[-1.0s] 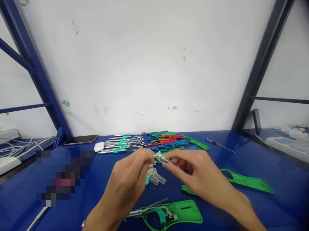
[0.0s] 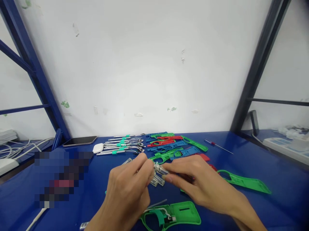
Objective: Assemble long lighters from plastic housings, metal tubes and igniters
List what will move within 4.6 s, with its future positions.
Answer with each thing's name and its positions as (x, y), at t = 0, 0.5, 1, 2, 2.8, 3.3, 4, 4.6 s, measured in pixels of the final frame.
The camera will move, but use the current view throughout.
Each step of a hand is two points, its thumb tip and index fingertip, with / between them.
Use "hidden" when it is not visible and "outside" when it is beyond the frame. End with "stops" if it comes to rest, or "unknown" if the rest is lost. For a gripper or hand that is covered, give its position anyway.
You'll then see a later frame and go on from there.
clear plastic gas tank: (161, 169) (178, 163) (180, 194) (178, 195) (179, 193) (179, 193) (180, 194) (180, 196)
green lighter housing with metal tube: (168, 215) (168, 215) (172, 214) (174, 211) stops
left hand: (141, 165)/(146, 184) (160, 193)/(159, 200) (157, 197)/(161, 204) (161, 193)/(167, 203) (163, 192)/(166, 205) (164, 194)/(165, 206) (165, 195)/(165, 208) (163, 198)/(163, 212)
right hand: (162, 178)/(175, 188) (177, 168)/(178, 172) (183, 197)/(185, 199) (182, 198)/(184, 203) (181, 194)/(183, 198) (183, 196)/(182, 198) (184, 198)/(188, 203) (184, 200)/(188, 204)

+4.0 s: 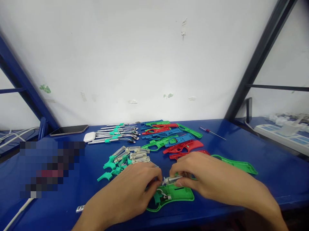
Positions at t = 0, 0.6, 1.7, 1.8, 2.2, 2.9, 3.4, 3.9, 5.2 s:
clear plastic gas tank: (172, 180) (173, 181) (172, 179) (172, 177) (173, 179) (172, 176) (173, 180) (178, 183) (175, 189)
left hand: (157, 181)/(158, 192) (156, 184)/(156, 197) (156, 179)/(158, 189) (155, 180)/(159, 188) (156, 181)/(157, 193) (156, 178)/(159, 186) (156, 180)/(160, 191) (145, 185)/(154, 185) (156, 204)/(158, 191)
right hand: (177, 183)/(181, 187) (176, 185)/(181, 188) (175, 183)/(175, 185) (175, 182)/(175, 184) (176, 182)/(176, 185) (175, 180)/(173, 182) (177, 181)/(174, 186) (178, 185)/(174, 188) (183, 187)/(172, 188)

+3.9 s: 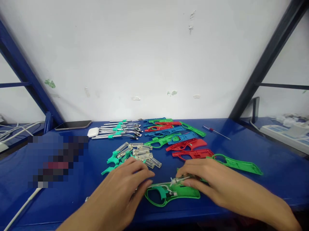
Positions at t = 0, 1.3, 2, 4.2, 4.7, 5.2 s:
clear plastic gas tank: (182, 180) (177, 186) (179, 186) (186, 183) (186, 183) hidden
green housing cover half: hidden (215, 177) (215, 177) (210, 171) (187, 197) (173, 186)
left hand: (148, 181)/(156, 181) (158, 200)/(161, 187) (154, 197)/(168, 187) unknown
right hand: (181, 182)/(176, 184) (185, 184)/(174, 185) (185, 185)/(172, 184) (223, 181)/(225, 169) (207, 216)/(212, 196) (201, 192)/(194, 177)

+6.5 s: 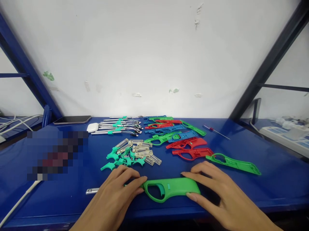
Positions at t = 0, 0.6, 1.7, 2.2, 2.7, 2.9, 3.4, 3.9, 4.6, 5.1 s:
green lighter housing with metal tube: (166, 191) (167, 190) (178, 193) (180, 199) (181, 201) (182, 200) (183, 200) (192, 176) (198, 168) (201, 168)
green housing cover half: (172, 188) (172, 187) (184, 190) (186, 197) (187, 198) (187, 197) (189, 198) (201, 183) (206, 174) (209, 174)
left hand: (140, 183)/(152, 178) (127, 189)/(150, 181) (144, 187)/(150, 180) (137, 196)/(153, 187) (141, 203)/(158, 194) (144, 202)/(159, 193) (145, 199)/(160, 184) (139, 188)/(158, 181) (142, 194)/(155, 189) (142, 192)/(155, 192)
right hand: (190, 194)/(182, 176) (189, 194)/(180, 179) (181, 197)/(181, 190) (180, 207)/(175, 190) (184, 208)/(174, 193) (183, 207)/(176, 194) (188, 209)/(178, 190) (211, 189)/(195, 160) (208, 186)/(201, 159) (211, 184)/(207, 163)

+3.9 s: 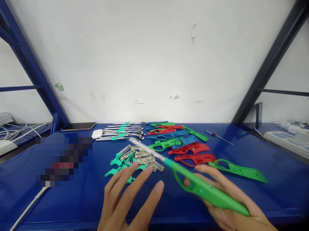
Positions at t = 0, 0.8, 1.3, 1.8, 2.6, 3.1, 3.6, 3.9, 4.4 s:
green lighter housing with metal tube: (196, 184) (201, 175) (204, 175) (176, 204) (172, 196) stops
green housing cover half: (205, 191) (210, 181) (213, 181) (188, 209) (180, 200) stops
purple-handled screwdriver: (218, 137) (218, 137) (218, 137) (218, 137) (218, 137) (218, 137) (218, 137) (207, 136) hidden
left hand: (143, 194)/(161, 187) (146, 200)/(158, 195) (145, 198)/(158, 199) (159, 200)/(166, 186) (151, 198)/(158, 192) (151, 198)/(158, 190) (130, 161)/(135, 163) (128, 173)/(130, 176) (132, 174)/(132, 183)
right hand: (215, 196)/(198, 166) (211, 193)/(204, 165) (214, 191)/(210, 169) unknown

